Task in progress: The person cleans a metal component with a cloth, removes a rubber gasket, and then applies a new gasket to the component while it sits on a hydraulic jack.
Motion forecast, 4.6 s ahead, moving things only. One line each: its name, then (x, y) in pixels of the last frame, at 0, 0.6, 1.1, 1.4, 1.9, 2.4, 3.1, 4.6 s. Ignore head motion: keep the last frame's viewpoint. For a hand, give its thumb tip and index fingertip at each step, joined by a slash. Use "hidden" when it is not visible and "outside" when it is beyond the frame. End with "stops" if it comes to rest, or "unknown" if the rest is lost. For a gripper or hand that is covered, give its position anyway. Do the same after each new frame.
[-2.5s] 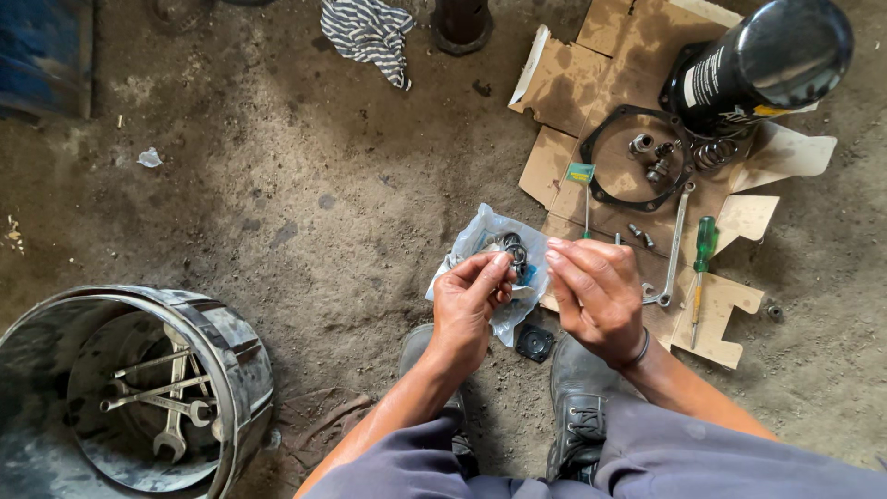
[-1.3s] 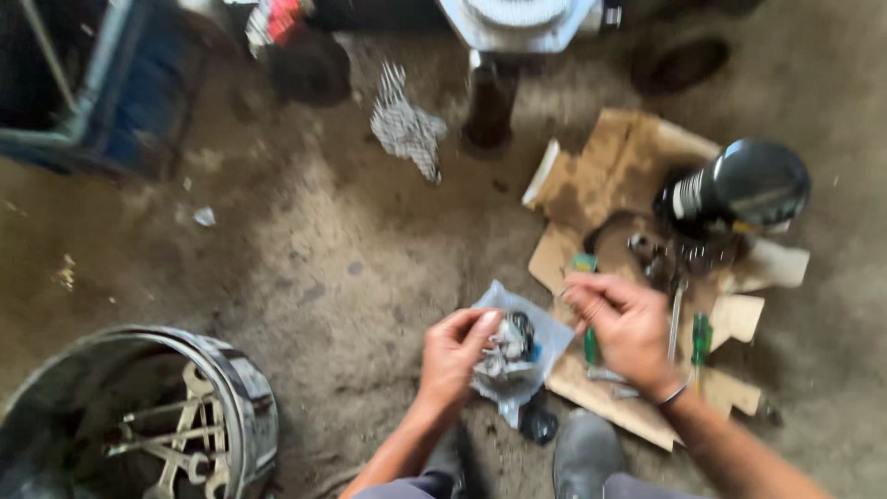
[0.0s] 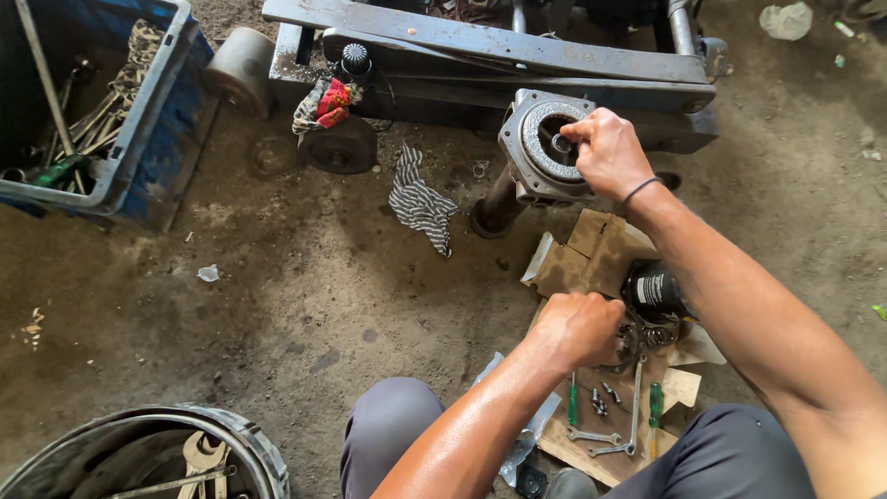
left hand: (608, 341)/(603, 324) (605, 345)/(600, 326) (607, 345)/(605, 326) (610, 343)/(607, 329) (612, 343)/(611, 331) (615, 347)/(612, 332) (614, 346)/(614, 334) (585, 296)/(574, 279)
right hand: (585, 140)/(564, 129) (597, 176)/(573, 116) (596, 177)/(578, 122) (576, 180)/(558, 139) (579, 164)/(561, 131) (584, 167)/(571, 130) (573, 163)/(557, 133) (576, 328)/(600, 316)

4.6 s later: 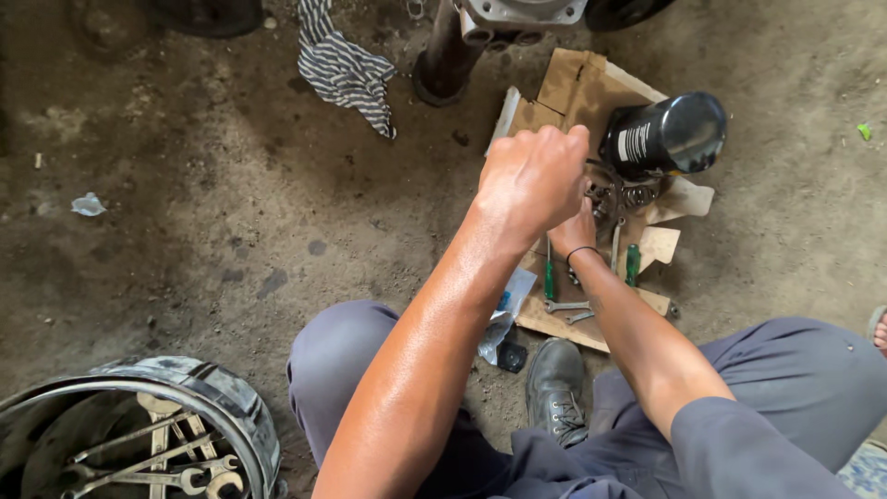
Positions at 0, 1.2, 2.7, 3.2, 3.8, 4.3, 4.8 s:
left hand: (576, 181)/(563, 159) (589, 191)/(581, 164) (578, 219)/(581, 204) (584, 217)/(590, 200) (586, 219)/(592, 201) (591, 220)/(597, 198) (596, 227)/(598, 205)
right hand: (544, 207)/(569, 189) (564, 201)/(580, 196) outside outside outside outside outside

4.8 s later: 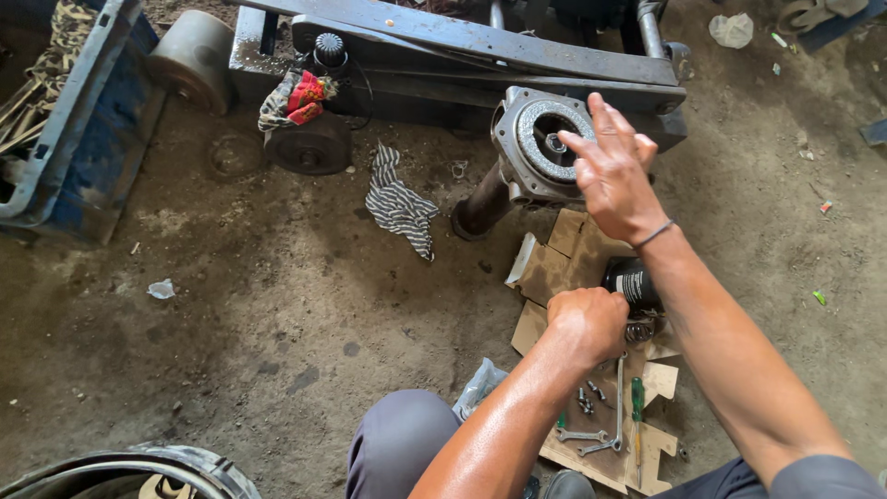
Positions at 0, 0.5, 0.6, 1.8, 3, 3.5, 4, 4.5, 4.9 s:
right hand: (580, 170)/(562, 142) (579, 169)/(561, 136) (577, 170)/(558, 137) (582, 148)/(569, 129) (588, 157)/(574, 127) (582, 164)/(571, 130) (585, 163)/(562, 137) (594, 170)/(572, 145) (588, 177)/(571, 146)

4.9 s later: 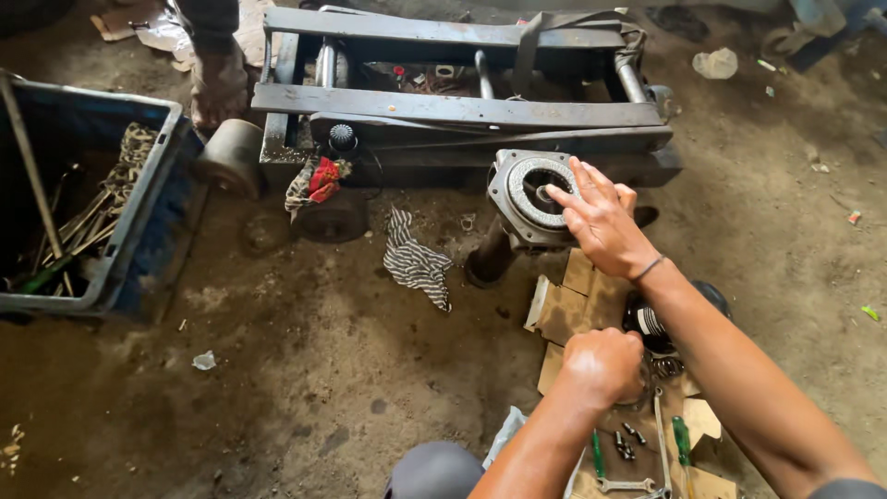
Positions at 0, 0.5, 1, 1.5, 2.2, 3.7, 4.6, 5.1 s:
crumpled white cloth: hidden hidden hidden hidden hidden (685, 415) (618, 389) (661, 350)
left hand: (626, 377)/(624, 359) (622, 374)/(622, 360) (620, 376)/(619, 360) (623, 381)/(621, 365) (614, 371)/(610, 352) (684, 377)/(631, 341) (595, 360)/(604, 360) (666, 380)/(646, 353)
right hand: (572, 216)/(553, 191) (569, 216)/(552, 192) (564, 216)/(546, 196) (566, 217)/(546, 196) (573, 220)/(555, 200) (721, 413)/(683, 388) (644, 413)/(650, 407) (662, 366)/(653, 335)

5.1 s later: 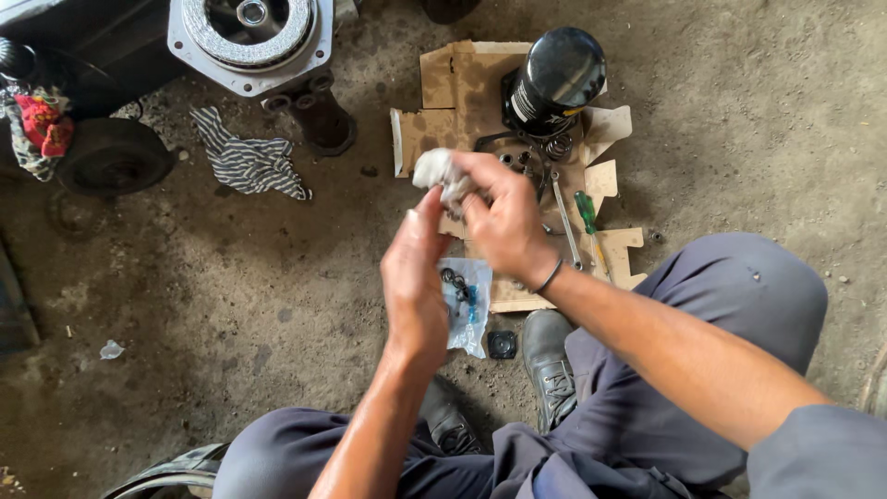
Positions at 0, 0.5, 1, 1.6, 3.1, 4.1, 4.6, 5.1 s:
crumpled white cloth: (443, 173) (398, 226) (314, 305) (411, 402) (417, 378) (407, 387) (418, 381) (450, 341)
black hexagonal flange ring: (509, 162) (509, 162) (509, 162) (511, 159) (538, 91) (560, 59) (541, 107) (541, 107)
small green grease sachet: hidden hidden (467, 197) (467, 197) (505, 159) (486, 190) stops
left hand: (419, 220)/(427, 185) (407, 195)/(421, 225) (328, 282)/(374, 280) (413, 418)/(403, 402) (418, 389)/(412, 375) (414, 392)/(405, 382) (419, 399)/(416, 379) (437, 342)/(436, 341)
right hand: (450, 193)/(428, 158) (438, 229)/(436, 230) (594, 72)/(612, 46) (545, 182)/(547, 192) (568, 147)/(570, 146) (588, 99)/(584, 102) (577, 153)/(578, 152) (528, 223)/(527, 216)

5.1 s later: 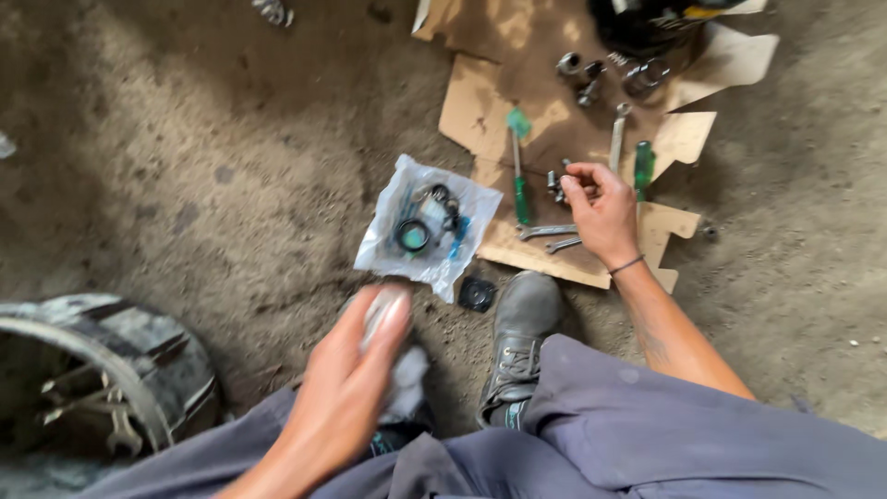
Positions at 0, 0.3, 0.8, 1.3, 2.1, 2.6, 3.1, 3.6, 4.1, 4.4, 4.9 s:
crumpled white cloth: (394, 353) (553, 241) (589, 196) (612, 208) stops
large thin black rubber O-ring gasket: (413, 236) (413, 238) (413, 241) (474, 241) (448, 226) (471, 210) (501, 232) (527, 210) (458, 280) (420, 189) hidden
small green grease sachet: (517, 122) (517, 122) (517, 122) (517, 122) (517, 122) (517, 122) (517, 122) (517, 122) (517, 122) (503, 137) (539, 75)
left hand: (398, 314)/(402, 302) (477, 223)/(462, 200) (418, 252)/(414, 254) (463, 240)/(448, 240) (414, 207)/(422, 217) (391, 190)/(398, 197) (435, 191)/(436, 218) (444, 206)/(445, 225) (453, 242)/(454, 247) (418, 200)/(427, 217) (336, 191)/(298, 119)
right hand: (564, 179)/(566, 169) (547, 225)/(542, 204) (560, 215)/(582, 185) (496, 225)/(467, 207) (526, 228)/(492, 210) (561, 218)/(557, 206) (588, 182)/(567, 206) (547, 198)/(548, 199) (499, 234)/(495, 234) (498, 144)/(512, 129) (525, 90)/(525, 76)

